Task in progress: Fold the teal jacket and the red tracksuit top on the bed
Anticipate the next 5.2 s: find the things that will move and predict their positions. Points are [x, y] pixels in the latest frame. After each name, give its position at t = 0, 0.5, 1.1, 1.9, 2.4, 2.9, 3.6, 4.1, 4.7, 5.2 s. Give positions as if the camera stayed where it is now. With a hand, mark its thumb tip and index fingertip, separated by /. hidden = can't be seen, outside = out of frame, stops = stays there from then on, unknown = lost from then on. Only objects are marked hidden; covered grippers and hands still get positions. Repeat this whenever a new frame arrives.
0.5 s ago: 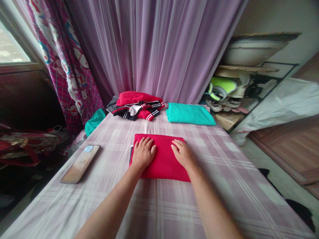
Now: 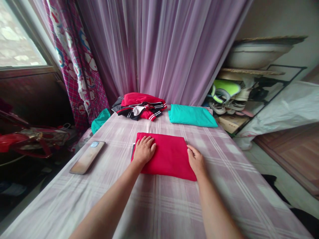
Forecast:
folded red tracksuit top: [163, 155] [163, 155] [161, 153] [186, 104] [191, 110] stops
red, white and navy zip jacket: [141, 100] [141, 100] [141, 100] [141, 100] [141, 100] [141, 100] [141, 100] [142, 98] [141, 98] [143, 124]
left hand: [155, 144]/[154, 139] [141, 145]/[142, 141] [136, 152]/[134, 154] [168, 100]/[166, 101] [171, 124]/[171, 121] [151, 130]/[152, 128] [130, 107]/[129, 104] [130, 104]/[129, 106] [133, 105]/[133, 105] [141, 146]/[145, 145]
right hand: [188, 149]/[185, 145] [191, 158]/[189, 161] [186, 160]/[186, 158] [210, 104]/[209, 103] [199, 118]/[201, 115] [183, 129]/[184, 125] [178, 138]/[176, 136] [178, 138]/[175, 137] [179, 136]/[175, 136] [180, 135]/[176, 135]

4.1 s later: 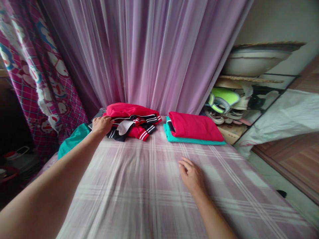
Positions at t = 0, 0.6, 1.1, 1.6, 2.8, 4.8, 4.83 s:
red, white and navy zip jacket: [130, 111] [128, 112] [130, 157] [127, 185] [145, 195] [164, 184] [166, 190]
left hand: [113, 120]/[113, 122] [117, 122]/[118, 122] [127, 198]/[135, 193] [113, 180]/[116, 172] [125, 238]/[126, 201] unknown
right hand: [181, 165]/[176, 162] [183, 163]/[176, 162] [185, 164]/[179, 162] [191, 193]/[183, 188] [177, 191]/[170, 180] [209, 173]/[203, 167] [208, 176]/[202, 169]

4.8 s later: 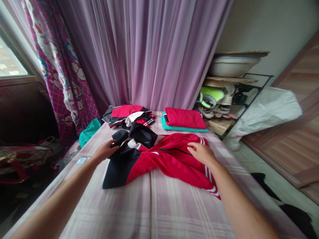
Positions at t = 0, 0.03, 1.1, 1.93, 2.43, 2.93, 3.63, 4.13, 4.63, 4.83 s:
red, white and navy zip jacket: [159, 158] [160, 158] [163, 158] [162, 159] [150, 150] [161, 157] [140, 172] [139, 168] [142, 166] [150, 163]
right hand: [189, 147]/[186, 145] [188, 149]/[185, 146] [120, 152]/[124, 135] [128, 157]/[125, 158] [132, 128]/[134, 116] [181, 150]/[179, 147] [126, 197]/[118, 194] [147, 131]/[147, 126] [138, 135]/[142, 131] [167, 129]/[172, 128]

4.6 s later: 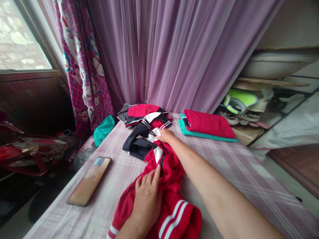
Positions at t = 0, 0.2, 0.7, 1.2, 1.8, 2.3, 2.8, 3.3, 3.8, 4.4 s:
red, white and navy zip jacket: [159, 173] [169, 171] [194, 186] [185, 185] [183, 164] [183, 163] [185, 162] [186, 163] [178, 168] [180, 171]
left hand: [154, 192]/[159, 167] [147, 180]/[157, 159] [167, 176]/[177, 163] [147, 147]/[152, 137] [151, 122]/[147, 122] [141, 148]/[137, 144] [143, 169]/[137, 169] [143, 166]/[138, 168] [129, 171]/[120, 173] [137, 159]/[131, 161]
right hand: [156, 137]/[159, 134] [191, 135]/[196, 134] [260, 180]/[266, 172] [176, 144]/[176, 139] [225, 108]/[227, 105] [229, 150]/[225, 146] [257, 190]/[256, 185] [271, 205]/[262, 201] [245, 169]/[247, 168] [243, 164]/[241, 157]

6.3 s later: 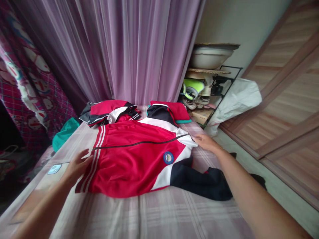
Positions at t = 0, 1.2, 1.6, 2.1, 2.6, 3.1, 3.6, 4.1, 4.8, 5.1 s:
right hand: [191, 139]/[189, 139] [195, 152]/[197, 145] [188, 145]/[185, 139] [177, 153]/[177, 145] [155, 168]/[154, 156] [152, 158]/[150, 151] [134, 138]/[134, 134] [138, 147]/[137, 138] [210, 175]/[211, 167] [223, 160]/[221, 158]

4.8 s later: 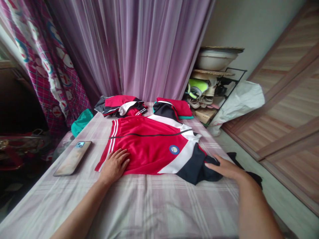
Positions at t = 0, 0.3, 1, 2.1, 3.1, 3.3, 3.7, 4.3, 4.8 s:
red, white and navy zip jacket: [151, 141] [150, 140] [150, 141] [150, 143] [148, 142] [147, 143] [147, 144] [146, 146] [146, 146]
left hand: [130, 160]/[131, 154] [129, 160]/[130, 154] [130, 160]/[130, 154] [121, 157]/[123, 152] [102, 150]/[98, 158] [105, 142]/[102, 143] [123, 121]/[122, 121] stops
right hand: [206, 161]/[207, 155] [217, 148]/[215, 148] [217, 145]/[217, 144] [177, 169]/[176, 173] [166, 139]/[165, 136] [163, 125]/[162, 124] [163, 122]/[162, 119] [163, 120]/[164, 121] [161, 119]/[162, 120]

